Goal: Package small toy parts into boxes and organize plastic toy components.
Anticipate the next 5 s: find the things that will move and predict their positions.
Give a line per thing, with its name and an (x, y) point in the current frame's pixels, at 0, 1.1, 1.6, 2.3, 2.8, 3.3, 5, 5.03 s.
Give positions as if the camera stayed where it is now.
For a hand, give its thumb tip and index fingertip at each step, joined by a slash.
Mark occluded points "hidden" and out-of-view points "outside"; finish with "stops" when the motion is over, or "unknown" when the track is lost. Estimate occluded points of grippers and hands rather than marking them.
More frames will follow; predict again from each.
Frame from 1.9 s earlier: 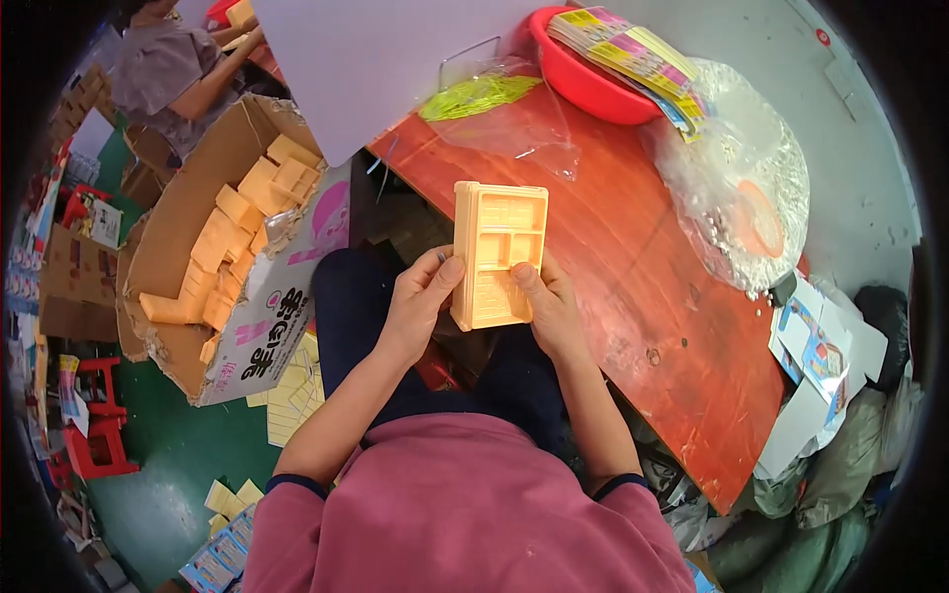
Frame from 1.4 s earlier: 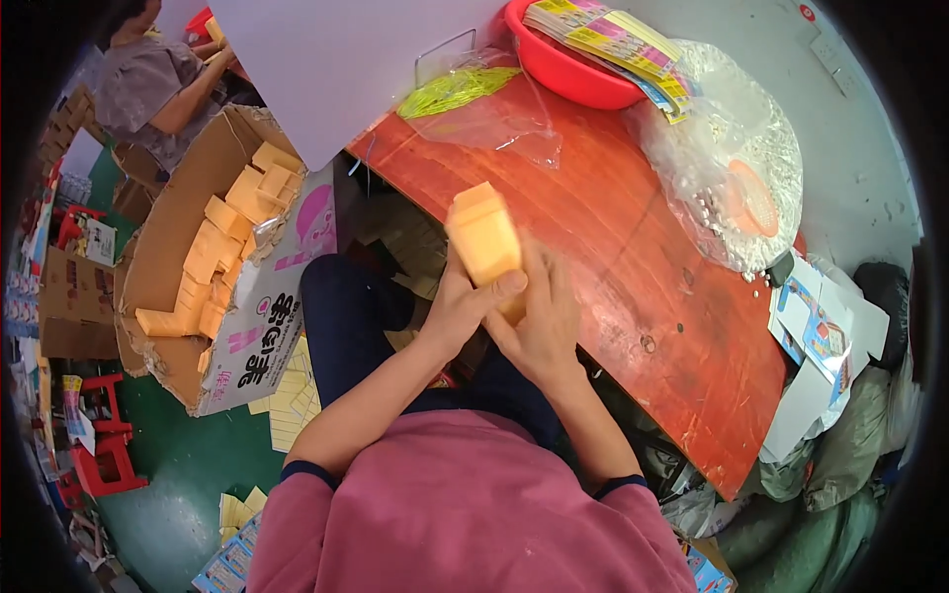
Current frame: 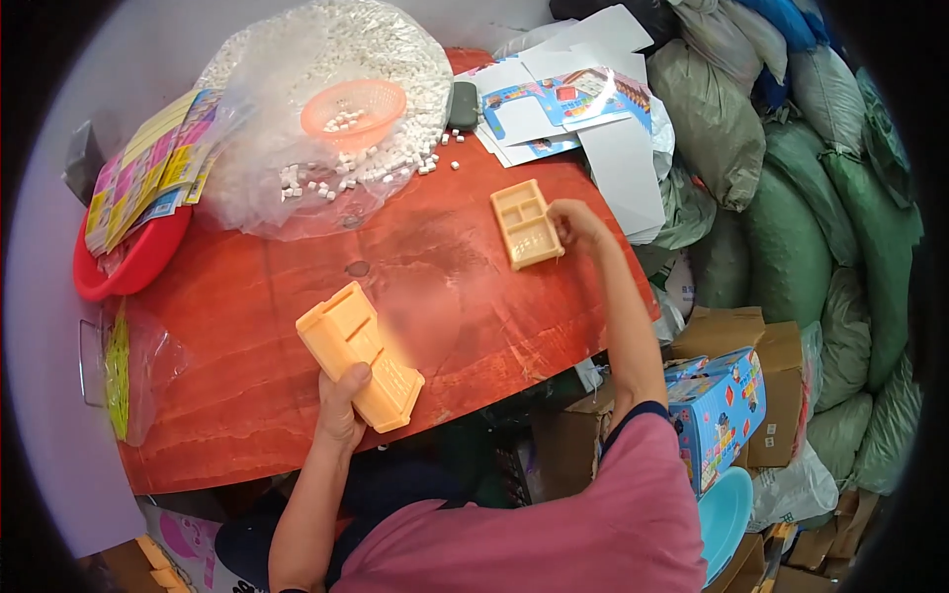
stack of orange plastic trays: (359, 357) (392, 325) (362, 342) (368, 348) (378, 352) (388, 351) (381, 345) (382, 344)
orange plastic compartment tray: (526, 224) (545, 205) stops
orange plastic compartment tray: hidden hidden (455, 224) (496, 214) (506, 214) stops
left hand: (353, 364)/(348, 331) (410, 326)/(394, 305) (366, 333)/(364, 312) (368, 343)/(366, 317) (372, 347)/(377, 326) (374, 348)/(398, 321) (372, 341)/(380, 319) (375, 340)/(382, 319)
right hand: (537, 212)/(535, 217) (419, 333)/(427, 327) (492, 222)/(498, 221) (511, 246)/(505, 239) (507, 255)/(506, 239) (409, 355)/(416, 336) (482, 259)/(480, 245) (483, 259)/(483, 244)

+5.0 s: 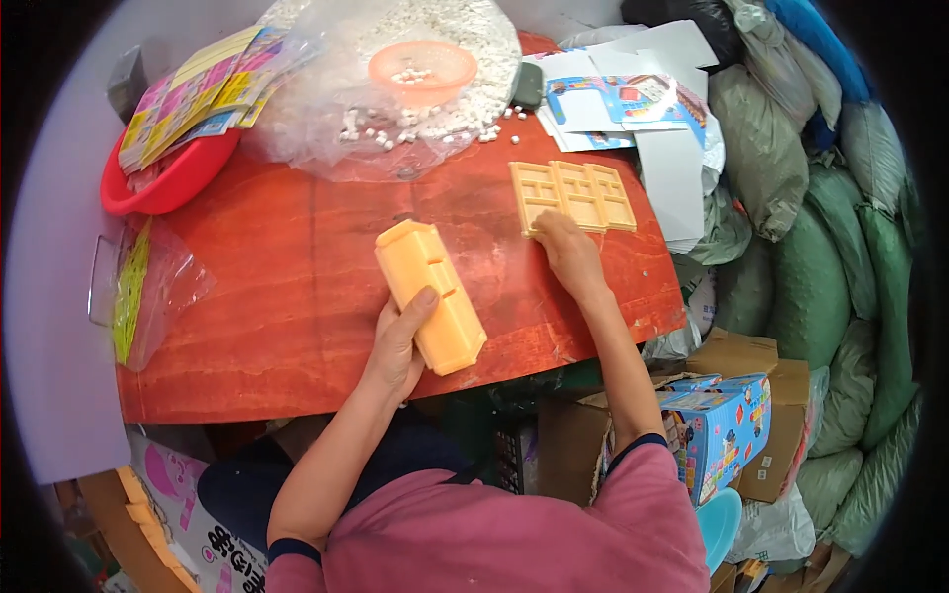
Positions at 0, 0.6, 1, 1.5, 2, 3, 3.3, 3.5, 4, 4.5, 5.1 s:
stack of orange plastic trays: (430, 296) (434, 297) (399, 289) (400, 297) (400, 300) (394, 292) (357, 300) (349, 309) (356, 310) (351, 302) (306, 311)
orange plastic compartment tray: hidden hidden (476, 239) (474, 210) (491, 198) stops
orange plastic compartment tray: hidden hidden hidden hidden hidden hidden (441, 223) (419, 216) (439, 198) hidden hidden
left hand: (427, 289)/(433, 272) (434, 295)/(449, 272) (409, 277)/(405, 264) (399, 289)/(399, 271) (398, 290)/(404, 272) (411, 284)/(388, 257) (361, 286)/(360, 272) (347, 297)/(350, 282) (349, 299)/(363, 282) (352, 308)/(330, 258) (311, 296)/(322, 295)
right hand: (538, 236)/(540, 221) (457, 296)/(457, 284) (504, 229)/(509, 241) (487, 249)/(477, 240) (487, 253)/(492, 242) (424, 287)/(430, 289) (481, 219)/(484, 230) (441, 235)/(456, 215) (465, 234)/(458, 227) (374, 301)/(379, 288) (373, 255)/(362, 257)

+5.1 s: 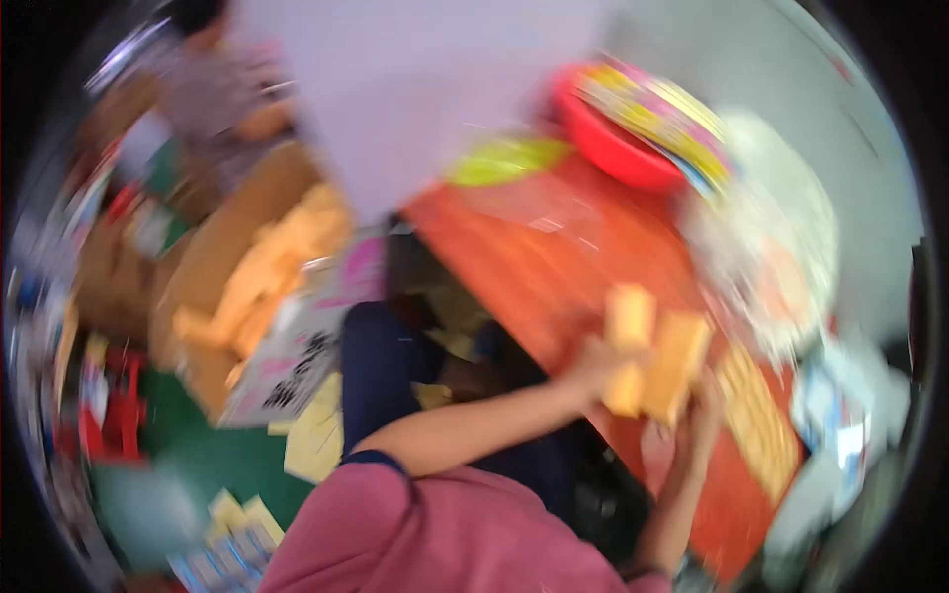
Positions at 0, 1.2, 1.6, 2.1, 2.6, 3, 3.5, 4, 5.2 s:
stack of orange plastic trays: (627, 348) (642, 362) (639, 365) (634, 355) (601, 310) (593, 314) (602, 323) (614, 330) (559, 282)
orange plastic compartment tray: (675, 366) (714, 345) stops
orange plastic compartment tray: hidden hidden hidden hidden (683, 303) (667, 280) (685, 309) stops
left hand: (648, 349)/(641, 352) (647, 345)/(650, 350) (648, 363)/(650, 360) (643, 352)/(643, 347) (616, 302)/(610, 299) (605, 301)/(601, 299) (610, 307)/(610, 307) (614, 320)/(626, 320) (568, 265)/(568, 268)
right hand: (695, 371)/(687, 364) (653, 379)/(655, 374) (651, 379)/(654, 376) (649, 364)/(649, 365) (703, 323)/(698, 333) (646, 290)/(657, 287) (671, 331)/(678, 322) (626, 336)/(629, 329) (618, 287)/(632, 269)

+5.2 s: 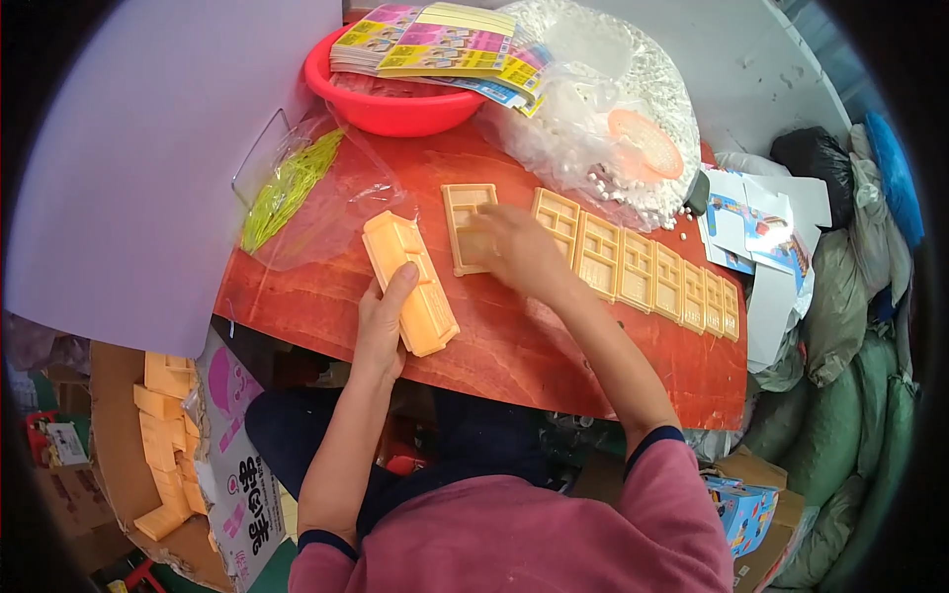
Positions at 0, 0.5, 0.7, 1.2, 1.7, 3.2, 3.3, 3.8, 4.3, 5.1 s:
stack of orange plastic trays: (409, 283) (424, 291) (423, 288) (443, 283) (347, 215) (422, 270) (413, 270) (401, 215) (336, 215) (395, 297)
orange plastic compartment tray: (473, 228) (513, 211) (523, 222) stops
orange plastic compartment tray: hidden hidden hidden hidden (441, 191) (476, 205) stops
orange plastic compartment tray: hidden hidden hidden hidden hidden hidden hidden (521, 201) (420, 186) (421, 195)
left hand: (408, 265)/(410, 259) (421, 277)/(424, 270) (415, 272)/(425, 265) (444, 268)/(449, 258) (338, 193)/(347, 193) (393, 256)/(435, 253) (389, 254)/(422, 248) (382, 187)/(390, 181) (312, 191)/(328, 188) (361, 273)/(394, 260)
right hand: (474, 249)/(479, 223) (491, 247)/(502, 237) (466, 276)/(468, 264) (457, 294)/(461, 288) (476, 192)/(483, 204) (433, 274)/(437, 272) (422, 276)/(425, 273) (548, 201)/(534, 215) (454, 175)/(449, 180) (426, 264)/(433, 256)

